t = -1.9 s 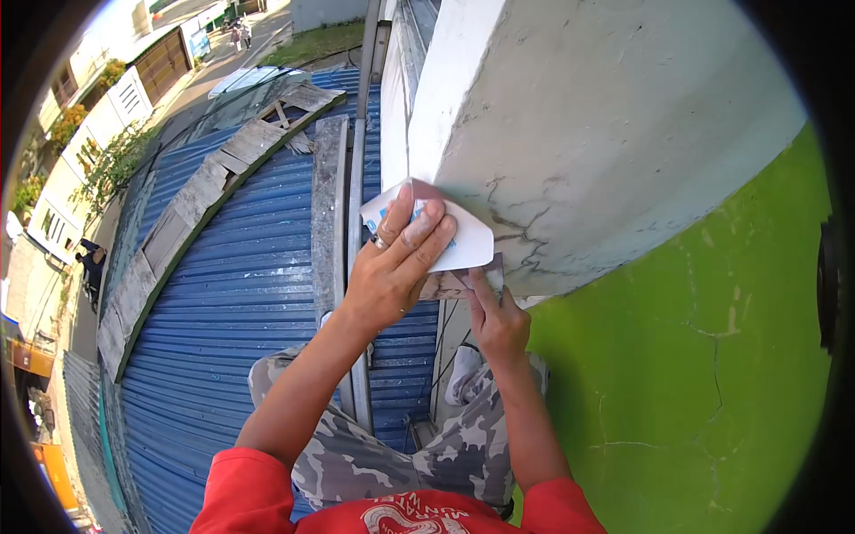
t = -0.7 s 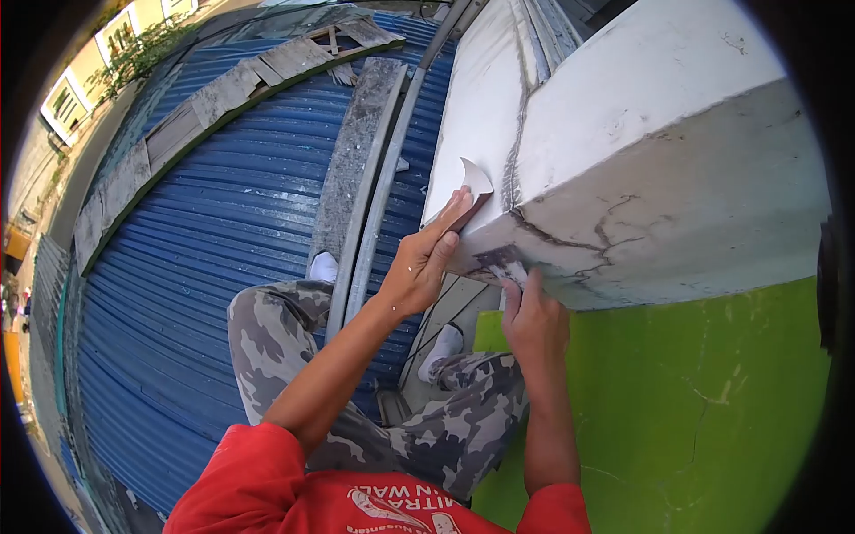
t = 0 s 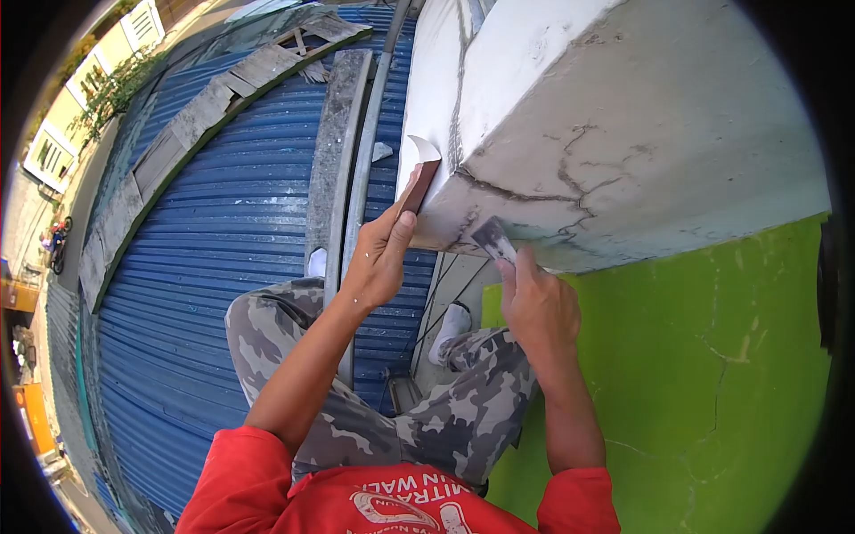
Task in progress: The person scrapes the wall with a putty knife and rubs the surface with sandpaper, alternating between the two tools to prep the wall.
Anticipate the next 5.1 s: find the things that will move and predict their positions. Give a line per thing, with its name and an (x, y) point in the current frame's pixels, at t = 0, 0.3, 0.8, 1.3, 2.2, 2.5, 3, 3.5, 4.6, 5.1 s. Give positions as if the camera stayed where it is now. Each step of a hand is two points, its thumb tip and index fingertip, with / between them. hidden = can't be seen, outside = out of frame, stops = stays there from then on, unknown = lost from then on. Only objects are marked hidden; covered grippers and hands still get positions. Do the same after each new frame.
reddish-brown sandpaper sheet: (419, 179) (419, 180) (398, 197) (398, 205) (397, 209) (394, 213) (391, 201) (440, 167) (461, 146) (448, 156)
metal putty knife: (498, 244) (493, 242) (469, 248) (520, 267) (449, 261) (451, 261) (474, 319) (503, 226) (506, 225) (463, 249)
left hand: (412, 213)/(425, 203) (407, 212)/(416, 189) (391, 210)/(399, 236) (387, 226)/(392, 249) (386, 228)/(392, 241) (379, 230)/(381, 250) (385, 224)/(390, 206) (432, 199)/(445, 208) (444, 192)/(449, 144) (437, 187)/(447, 154)
right hand: (499, 268)/(518, 271) (492, 261)/(512, 265) (479, 270)/(496, 270) (529, 280)/(540, 282) (447, 272)/(460, 274) (450, 274)/(463, 280) (457, 325)/(463, 296) (481, 248)/(517, 216) (486, 251)/(510, 220) (449, 267)/(463, 239)

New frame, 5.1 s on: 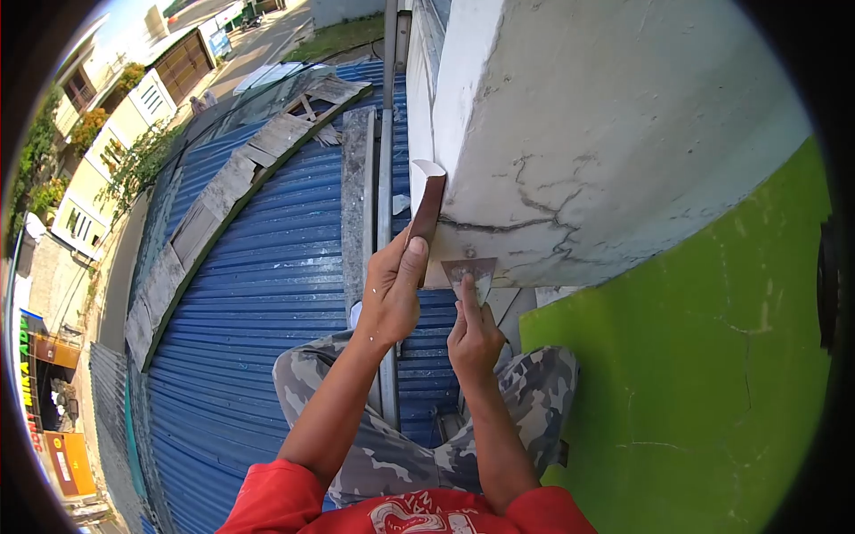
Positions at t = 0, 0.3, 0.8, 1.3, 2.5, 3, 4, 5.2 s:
reddish-brown sandpaper sheet: (427, 208) (430, 203) (425, 193) (428, 189) (422, 211) (375, 163) (393, 203) (405, 266)
metal putty knife: (469, 283) (486, 244) (488, 238) (483, 270) (545, 266) (611, 263) (581, 296) (525, 291)
left hand: (420, 237)/(429, 205) (414, 231)/(436, 232) (413, 231)/(420, 183) (418, 229)/(423, 182) (425, 236)/(425, 196) (374, 192)/(387, 168) (399, 214)/(399, 188) (405, 270)/(416, 290)
right hand: (460, 302)/(466, 274) (479, 268)/(479, 236) (479, 265)/(488, 233) (476, 285)/(484, 257) (535, 280)/(564, 255) (587, 275)/(606, 264) (588, 295)/(593, 287) (531, 292)/(530, 282)

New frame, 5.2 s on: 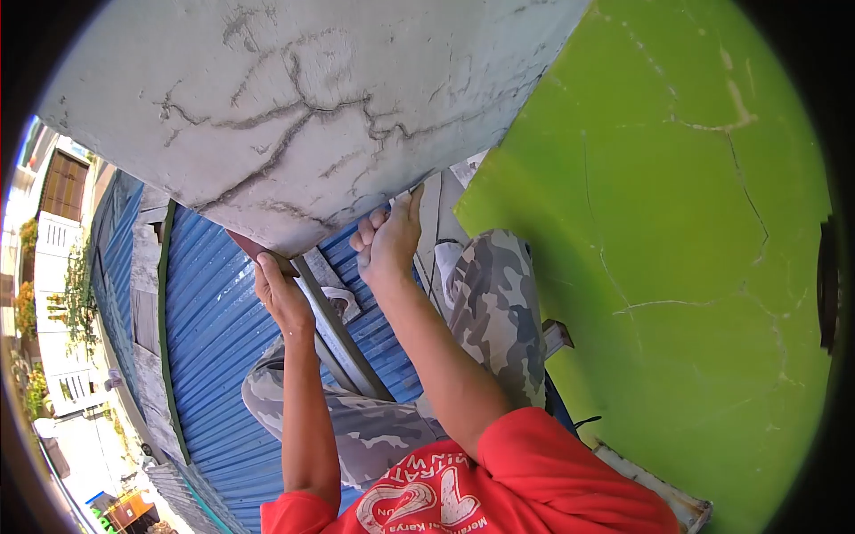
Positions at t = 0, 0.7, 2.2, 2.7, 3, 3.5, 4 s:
reddish-brown sandpaper sheet: (256, 251) (256, 246) (281, 253) (281, 257) (279, 258) (278, 256) (264, 250)
metal putty knife: (405, 195) (370, 217) (412, 222) (373, 213) (337, 243) (328, 240) (346, 227)
left hand: (258, 255)/(283, 266) (251, 252)/(276, 262) (267, 259)/(285, 239) (267, 259)/(287, 246) (262, 258)/(287, 247) (271, 257)/(294, 260) (266, 262)/(291, 273)
right hand: (407, 194)/(409, 181) (362, 220)/(349, 218) (422, 241)/(418, 218) (382, 218)/(398, 214) (351, 246)/(365, 242) (350, 242)/(362, 237) (360, 234)/(375, 230)

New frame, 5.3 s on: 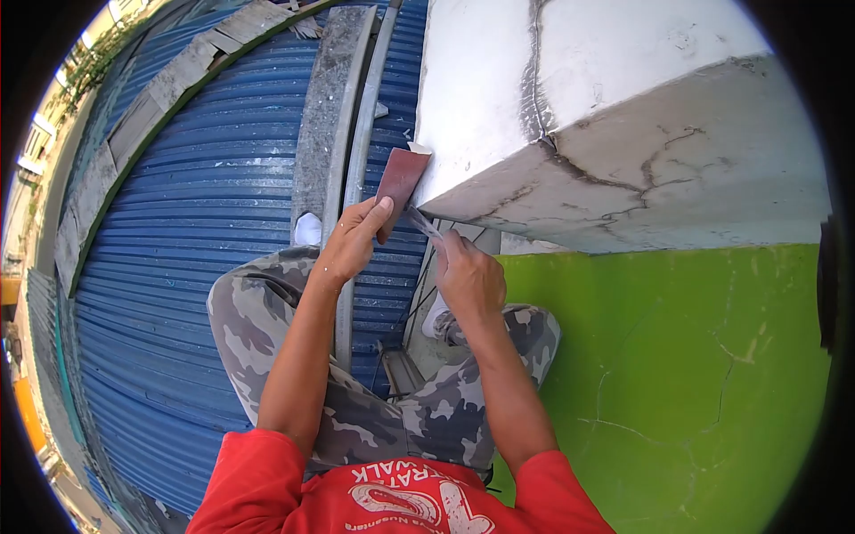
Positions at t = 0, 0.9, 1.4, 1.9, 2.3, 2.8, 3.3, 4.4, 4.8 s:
reddish-brown sandpaper sheet: (399, 183) (434, 169) (434, 170) (437, 159) (446, 156) (474, 158) (450, 145) (516, 124) (557, 107)
metal putty knife: (426, 227) (502, 231) (512, 224) (487, 204) (529, 215) (540, 199) (529, 186) (612, 220) (658, 178)
left hand: (387, 196)/(387, 228) (424, 203)/(430, 191) (423, 203)/(427, 184) (425, 195)/(434, 186) (432, 193)/(439, 174) (466, 191)/(455, 213) (437, 172)/(456, 176) (510, 173)/(503, 141) (557, 147)/(540, 156)
right hand: (439, 244)/(449, 249) (509, 246)/(521, 254) (523, 239)/(535, 251) (503, 227)/(518, 243) (541, 237)/(549, 254) (556, 221)/(565, 240) (550, 213)/(561, 240) (600, 226)/(643, 207) (634, 193)/(699, 172)

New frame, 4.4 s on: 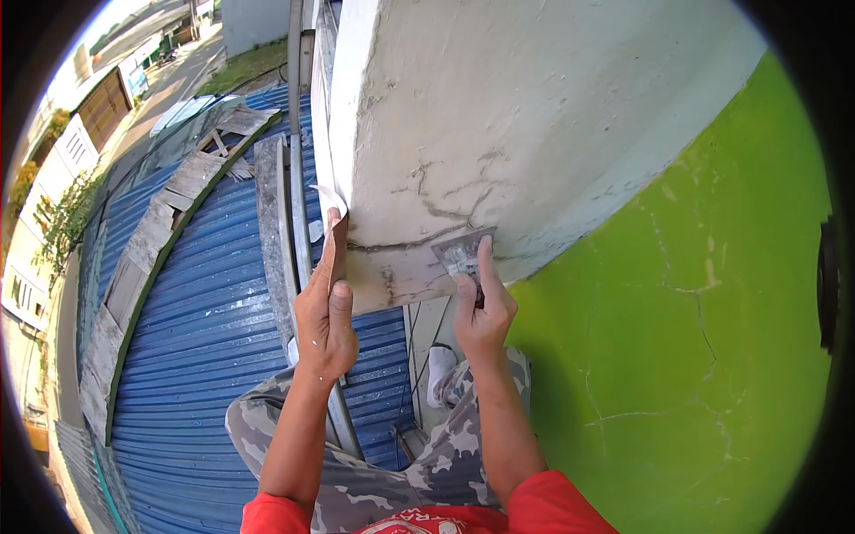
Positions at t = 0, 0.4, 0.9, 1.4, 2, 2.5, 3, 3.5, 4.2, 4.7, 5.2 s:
reddish-brown sandpaper sheet: (337, 240) (335, 225) (341, 382) (373, 354) (526, 302) (434, 317) (445, 278) (262, 250) (313, 151) stops
metal putty knife: (465, 258) (438, 218) (342, 340) (349, 342) (335, 316) (382, 335) (440, 319) (698, 153) (759, 79) (760, 66) hidden
left hand: (336, 280)/(343, 252) (331, 259)/(351, 257) (333, 360)/(344, 359) (342, 345)/(367, 340) (319, 318)/(348, 308) (359, 333)/(390, 329) (430, 322)/(439, 347) (259, 328)/(251, 232) (383, 192)/(350, 148) stops
right hand: (460, 267)/(485, 232) (435, 238)/(465, 187) (341, 365)/(366, 306) (382, 359)/(403, 315) (520, 314)/(516, 303) (442, 337)/(445, 310) (411, 388)/(457, 322) (677, 209)/(704, 173) (759, 111)/(757, 96) (760, 94)/(757, 79) unknown

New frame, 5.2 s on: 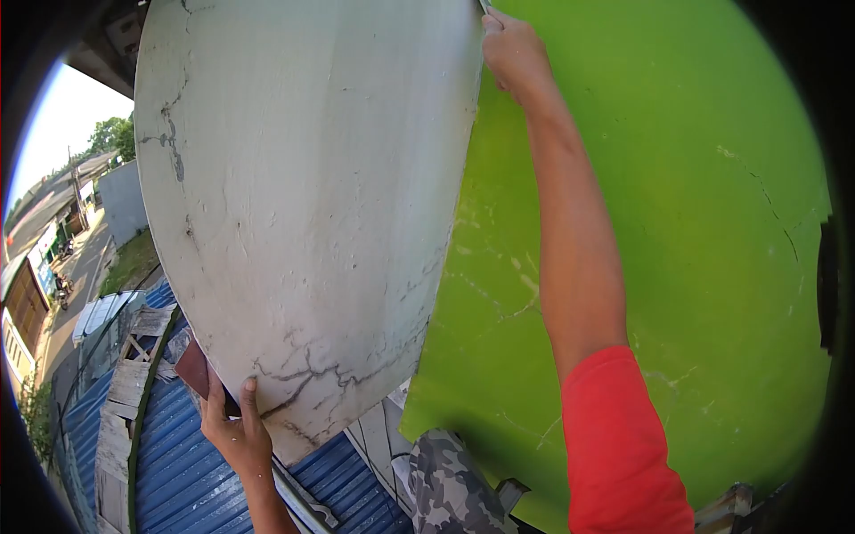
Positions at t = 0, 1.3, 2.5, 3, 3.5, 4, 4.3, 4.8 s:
reddish-brown sandpaper sheet: (199, 374) (200, 374) (199, 371) (198, 371) (197, 372) (198, 374) (198, 375) (285, 482)
metal putty knife: (485, 8) (455, 158) (376, 312) (362, 314) (339, 332) (314, 346) (295, 195) (316, 475)
left hand: (242, 379)/(218, 361) (245, 379)/(218, 361) (247, 378)/(220, 364) (248, 382)/(216, 362) (249, 382)/(212, 359) (248, 384)/(212, 360) (234, 387)/(216, 370) (296, 487)/(304, 484)
right hand: (491, 25)/(489, 16) (451, 202)/(460, 173) (385, 339)/(386, 303) (374, 340)/(372, 304) (352, 359)/(346, 323) (330, 372)/(320, 334) (310, 262)/(303, 206) (343, 497)/(326, 474)

